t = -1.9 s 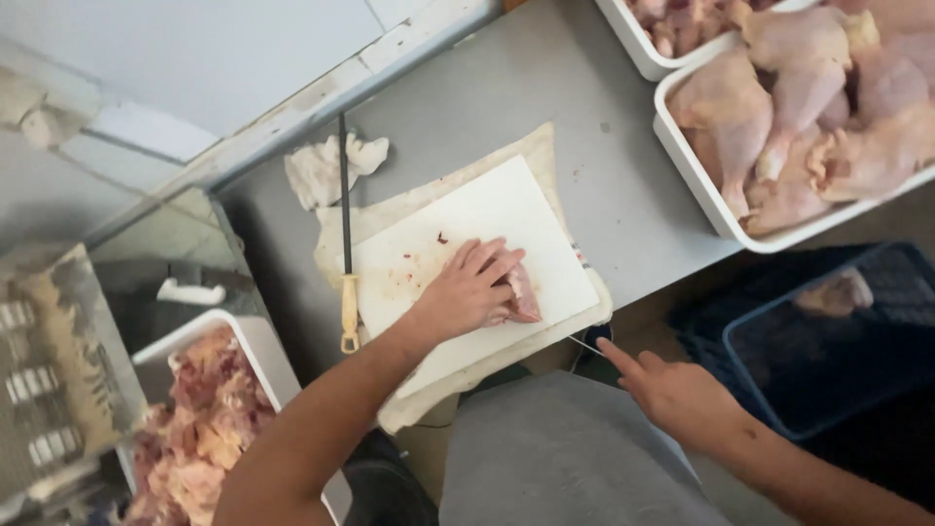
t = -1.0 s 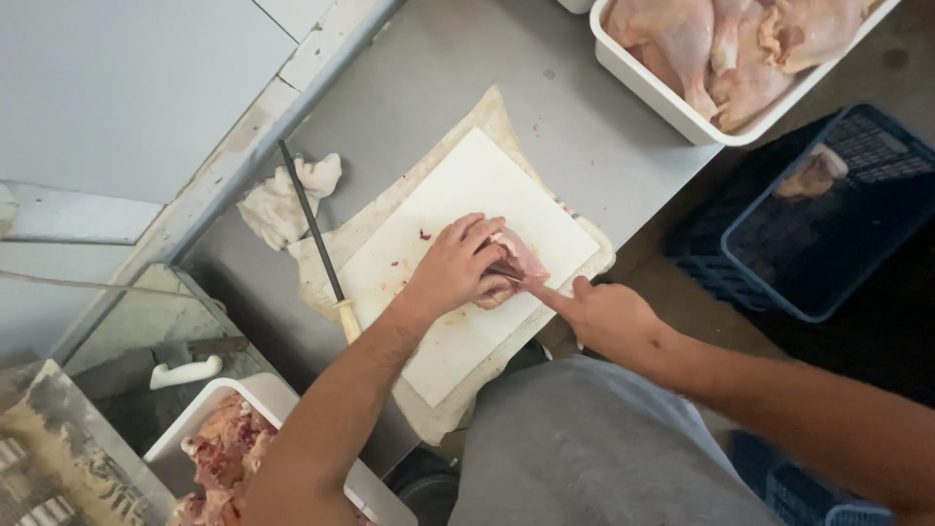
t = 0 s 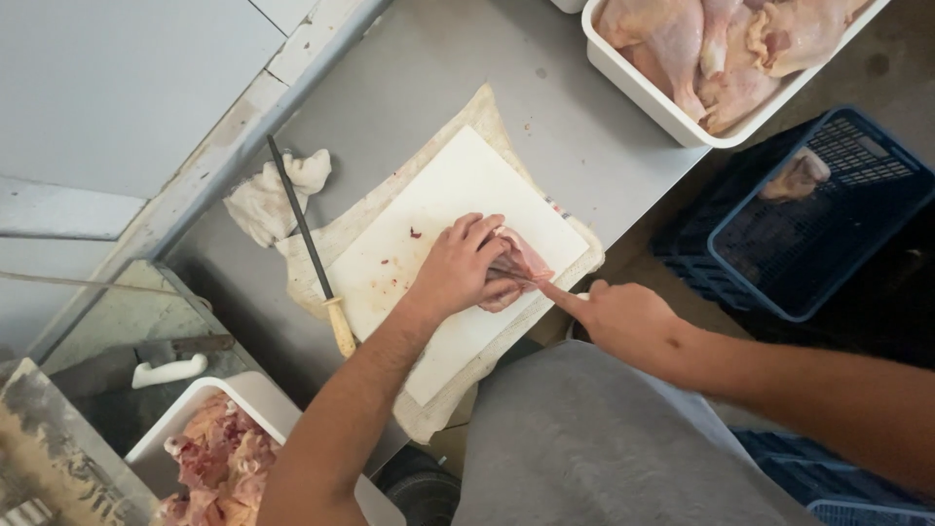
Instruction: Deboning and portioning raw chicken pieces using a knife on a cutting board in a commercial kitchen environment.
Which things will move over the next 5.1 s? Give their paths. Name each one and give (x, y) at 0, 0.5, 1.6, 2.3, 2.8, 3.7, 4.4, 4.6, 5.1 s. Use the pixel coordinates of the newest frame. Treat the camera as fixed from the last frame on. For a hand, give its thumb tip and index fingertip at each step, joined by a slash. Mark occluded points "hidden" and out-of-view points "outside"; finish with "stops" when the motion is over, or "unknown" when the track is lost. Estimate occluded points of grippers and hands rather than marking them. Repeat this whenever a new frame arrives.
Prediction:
white-handled boning knife: (544, 285) (598, 300) (575, 270) (492, 232) (576, 204) (553, 275) (607, 308) (614, 317) (635, 275)
skinless chicken breast: (510, 269) (512, 267) (510, 260) (496, 253) (500, 250) stops
left hand: (513, 288)/(501, 248) (518, 294)/(506, 241) (511, 263)/(471, 218) (462, 219)/(455, 222) (464, 255)/(438, 219) (436, 219)/(438, 217) (338, 264)/(353, 253) (96, 485)/(99, 451) outside/(177, 520)
right hand: (599, 313)/(551, 287) (652, 328)/(594, 297) (586, 310)/(592, 276) (515, 271)/(513, 240) (570, 236)/(577, 225) (559, 304)/(550, 252) (613, 339)/(588, 285) (625, 337)/(595, 285) (653, 297)/(616, 244)

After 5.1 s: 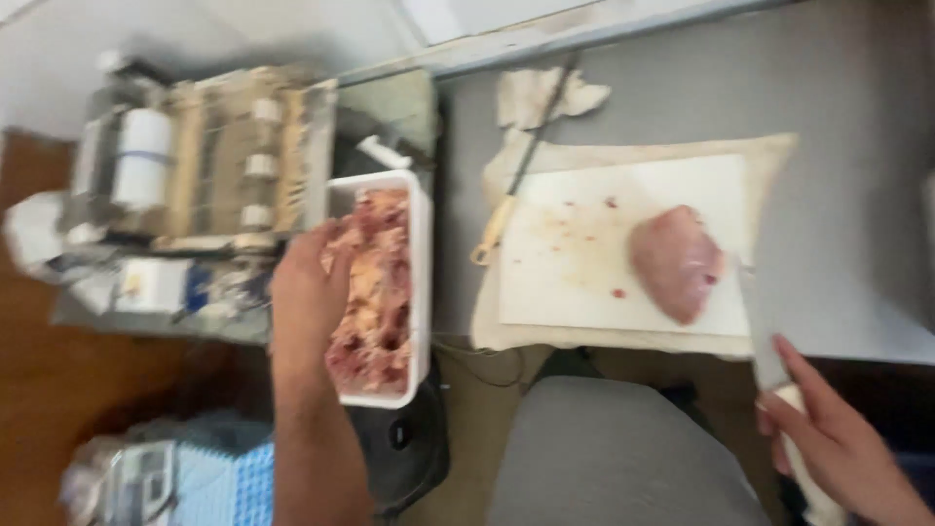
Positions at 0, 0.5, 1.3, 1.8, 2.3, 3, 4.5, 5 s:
white-handled boning knife: (773, 374) (816, 452) (686, 226) (767, 306) (747, 349) (725, 295) (738, 393) (833, 436)
skinless chicken breast: (676, 263) (690, 268) (677, 261) (681, 260) (692, 263) (692, 266) (680, 268) (655, 259)
left hand: (353, 253)/(343, 226) (662, 252)/(717, 235) (670, 260)/(682, 258) (670, 263)/(684, 259) (685, 268)/(701, 261) (666, 286)/(684, 273) (654, 277)/(664, 267) (607, 227)/(645, 216)
right hand: (772, 402)/(780, 337) (805, 464)/(838, 410) (707, 272)/(692, 222) (783, 358)/(767, 299) (760, 392)/(750, 342) (730, 351)/(733, 302) (767, 452)/(744, 390) (798, 470)/(854, 419)

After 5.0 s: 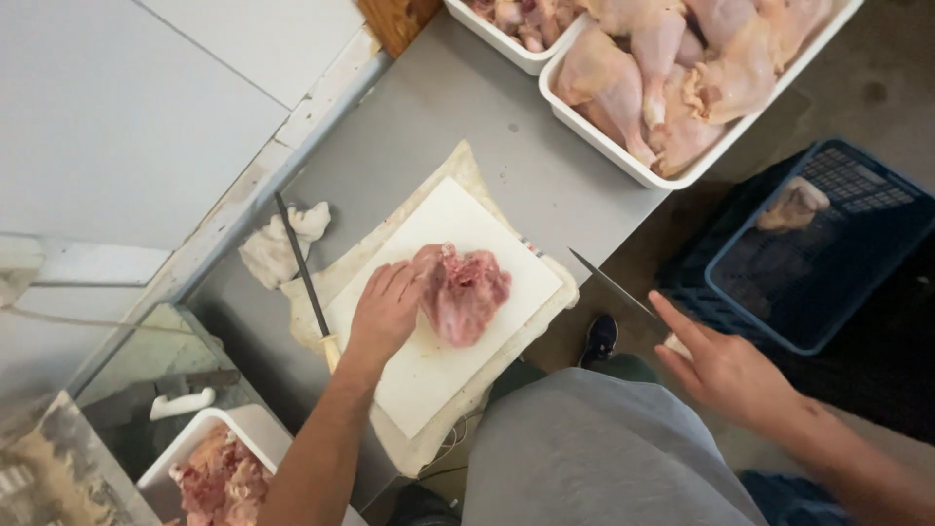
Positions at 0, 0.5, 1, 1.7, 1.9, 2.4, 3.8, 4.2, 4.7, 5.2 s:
white-handled boning knife: (653, 317) (621, 328) (592, 325) (528, 325) (514, 313) (500, 281) (522, 288) (501, 300) (478, 297) (474, 305)
skinless chicken breast: (465, 292) (455, 287) (473, 274) (473, 281) (473, 283) (472, 282) (478, 289) (471, 294) (466, 292) (459, 289)
left hand: (413, 299)/(428, 272) (453, 289)/(444, 284) (477, 288)/(447, 278) (477, 294)/(457, 279) (477, 301)/(463, 283) (479, 294)/(468, 283) (486, 302)/(461, 280) (487, 304)/(460, 283) (485, 304)/(458, 285) (479, 305)/(450, 287)
right hand: (659, 358)/(651, 295) (640, 359)/(625, 312) (622, 345)/(605, 319) (537, 347)/(543, 364) (521, 335)/(525, 353) (519, 314)/(531, 331) (525, 312)/(531, 296) (505, 328)/(515, 311) (474, 331)/(490, 305) (465, 328)/(479, 308)

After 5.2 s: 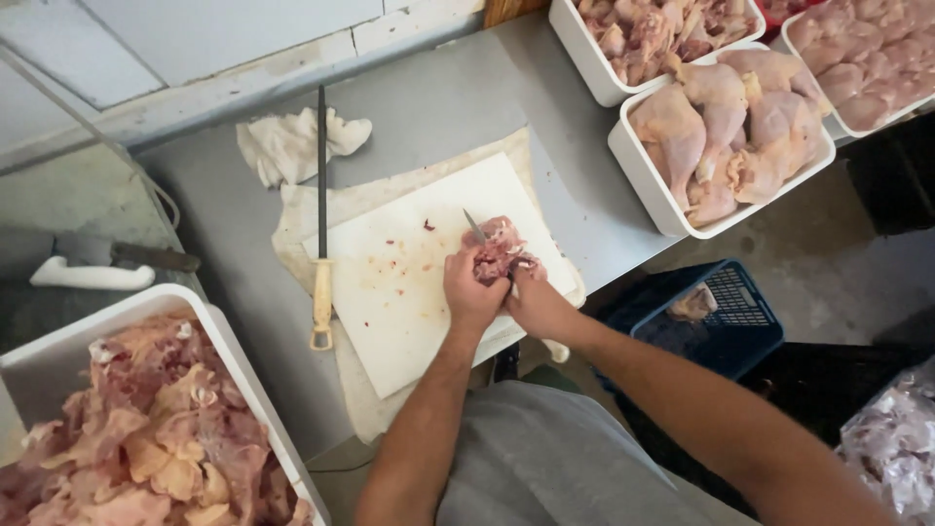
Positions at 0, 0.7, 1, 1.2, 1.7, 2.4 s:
white-handled boning knife: (505, 275) (524, 244) (506, 259) (524, 255) (522, 235) (504, 250)
skinless chicken breast: (500, 254) (503, 249) (504, 233) (507, 236) (495, 241) (490, 242)
chicken breast bone: hidden (457, 243) (463, 249) (468, 254) (455, 264) (436, 279)
left hand: (503, 278)/(485, 250) (493, 247)/(475, 238) (505, 250)/(487, 243) (509, 247)/(486, 240) (494, 271)/(497, 252) (460, 283)/(441, 267)
right hand: (494, 293)/(504, 281) (511, 256)/(525, 238) (511, 279)/(519, 274) (525, 271)/(531, 270) (535, 247)/(537, 240) (497, 266)/(502, 266)

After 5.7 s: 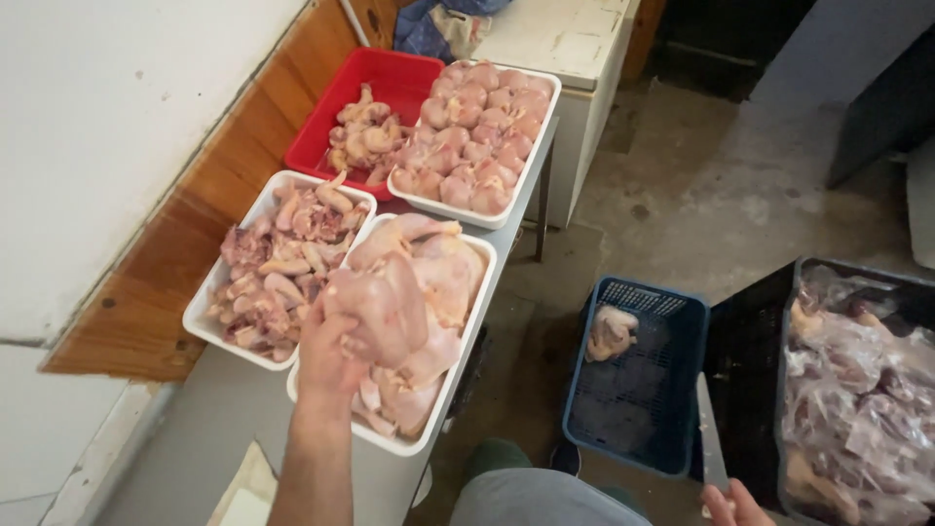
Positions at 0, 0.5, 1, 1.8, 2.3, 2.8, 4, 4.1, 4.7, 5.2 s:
white-handled boning knife: hidden hidden (712, 432) (701, 520) hidden hidden outside outside outside outside
skinless chicken breast: (377, 310) (438, 163) (476, 143) hidden hidden hidden hidden hidden hidden hidden
whole raw chicken: (611, 333) (611, 333) (611, 333) (611, 333) (613, 340) (648, 388) outside outside outside outside
left hand: (356, 328)/(346, 298) (408, 152)/(413, 134) (479, 147)/(467, 113) (609, 341)/(608, 324) (611, 361)/(610, 351) (641, 395)/(641, 393) outside outside outside outside

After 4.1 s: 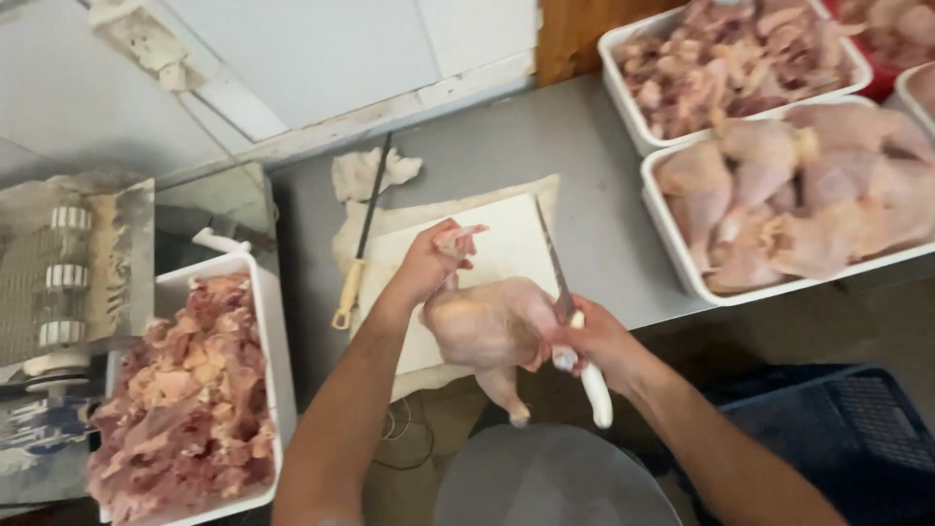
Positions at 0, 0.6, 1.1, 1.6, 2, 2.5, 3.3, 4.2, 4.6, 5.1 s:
white-handled boning knife: (568, 307) (593, 279) (604, 282) (591, 290) (554, 260) (610, 248) (511, 337) (547, 340) (540, 276) (537, 337)
whole raw chicken: (491, 324) (505, 297) (510, 297) (506, 282) (501, 264) (497, 266) (471, 271) (487, 274) (498, 265) (496, 269)
left hand: (465, 261)/(475, 245) (474, 262)/(467, 274) (458, 305)/(468, 291) (449, 235)/(454, 227) (497, 308)/(486, 291) (461, 306)/(451, 301) (452, 323)/(459, 316) (456, 318)/(466, 312) (530, 295)/(515, 241) (513, 281)/(510, 238)
right hand: (541, 339)/(553, 323) (569, 285)/(580, 281) (587, 286)/(596, 285) (571, 296)/(578, 296) (543, 294)/(560, 257) (572, 273)/(594, 258) (532, 373)/(505, 331) (546, 368)/(539, 306) (529, 284)/(539, 247) (529, 361)/(538, 312)

